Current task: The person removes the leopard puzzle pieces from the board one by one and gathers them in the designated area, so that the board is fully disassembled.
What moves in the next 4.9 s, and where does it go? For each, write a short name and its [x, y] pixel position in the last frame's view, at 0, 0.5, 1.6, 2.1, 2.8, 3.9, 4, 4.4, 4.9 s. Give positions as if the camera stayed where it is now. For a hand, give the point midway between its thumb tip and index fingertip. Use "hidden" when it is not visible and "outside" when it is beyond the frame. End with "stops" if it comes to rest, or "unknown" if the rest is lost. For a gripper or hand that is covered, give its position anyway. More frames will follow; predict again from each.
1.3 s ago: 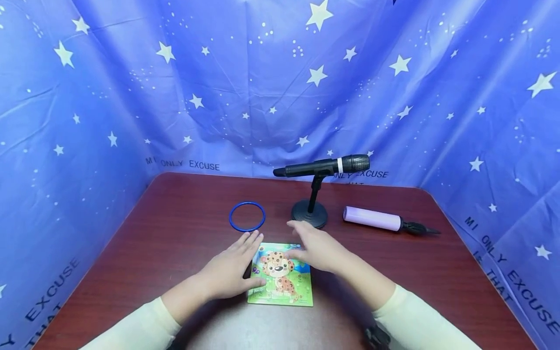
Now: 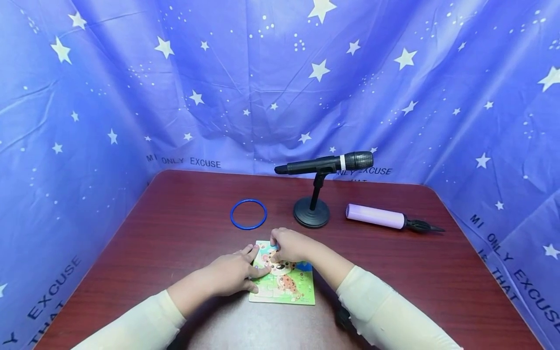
puzzle corner piece with leopard ear: [266, 251] [265, 251] [264, 249] [274, 247] [324, 249] hidden hidden hidden hidden
right hand: [276, 255] [275, 254] [272, 246] [281, 242] [331, 244] [290, 244] [283, 251] [281, 261] [280, 260]

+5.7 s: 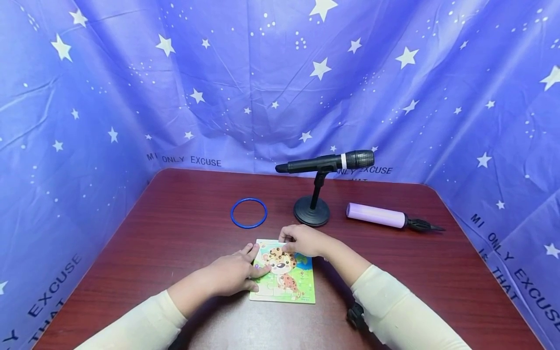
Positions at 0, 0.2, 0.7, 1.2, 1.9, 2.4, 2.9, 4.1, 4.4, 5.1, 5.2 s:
puzzle edge piece with leopard forehead: [283, 250] [283, 250] [283, 250] [283, 250] [283, 249] [284, 249] [284, 241] [347, 247] stops
right hand: [286, 248] [286, 248] [286, 248] [286, 247] [285, 248] [286, 247] [289, 238] [352, 243] [351, 246] [345, 244] [338, 240]

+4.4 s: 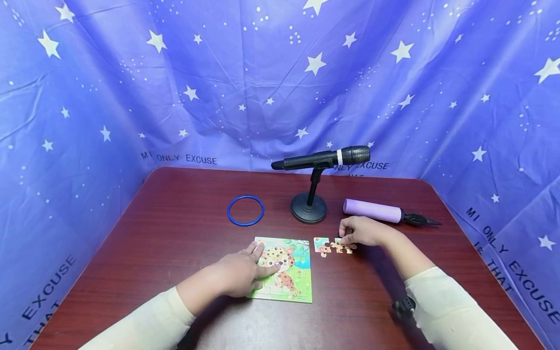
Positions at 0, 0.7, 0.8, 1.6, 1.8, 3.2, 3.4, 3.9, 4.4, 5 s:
blue-green puzzle corner piece: [300, 249] [300, 249] [300, 249] [299, 250] [299, 250] [328, 242] [348, 243] [363, 250] stops
right hand: [347, 242] [342, 240] [335, 236] [296, 263] [297, 263] [326, 233] [345, 236] [362, 243] [364, 248] [361, 245]

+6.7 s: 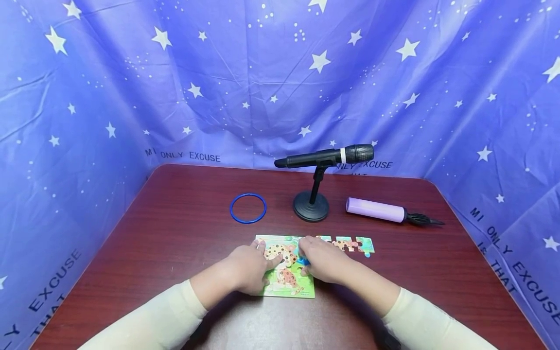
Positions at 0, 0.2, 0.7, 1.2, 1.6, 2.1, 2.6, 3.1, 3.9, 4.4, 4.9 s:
green puzzle edge piece with blue patch: [301, 264] [301, 264] [300, 264] [302, 264] [300, 266] [301, 265] [309, 258] [335, 251] [366, 264] stops
right hand: [306, 266] [306, 267] [307, 263] [307, 259] [307, 274] [307, 270] [316, 255] [341, 245] [374, 261] [379, 266] [379, 264]

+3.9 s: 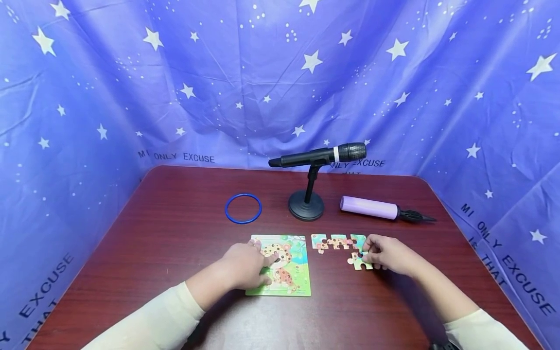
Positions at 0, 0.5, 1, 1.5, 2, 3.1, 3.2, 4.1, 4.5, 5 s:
puzzle piece with leopard face: [279, 262] [279, 262] [279, 262] [279, 262] [279, 262] [277, 261] [277, 260] [304, 255] [330, 263] [342, 263]
left hand: [280, 271] [279, 272] [279, 271] [279, 272] [279, 272] [269, 265] stops
right hand: [369, 258] [374, 263] [374, 261] [333, 250] [287, 274] [287, 271] [286, 268] [314, 251] [341, 257] [351, 259]

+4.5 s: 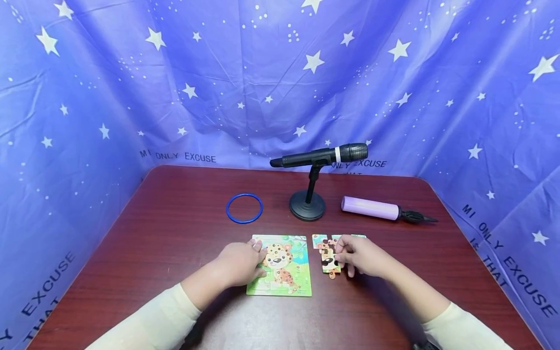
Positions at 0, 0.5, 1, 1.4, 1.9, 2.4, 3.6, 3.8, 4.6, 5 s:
puzzle piece with leopard face: [331, 263] [343, 264] stops
green puzzle edge piece with leopard cheek: [263, 264] [263, 264] [263, 264] [263, 264] [263, 264] [263, 264] [264, 263] [264, 262] [300, 256] [319, 254]
right hand: [342, 258] [352, 259] [353, 265] [354, 264] [354, 256] [354, 255] [278, 266] [278, 266] [310, 255] [334, 256]

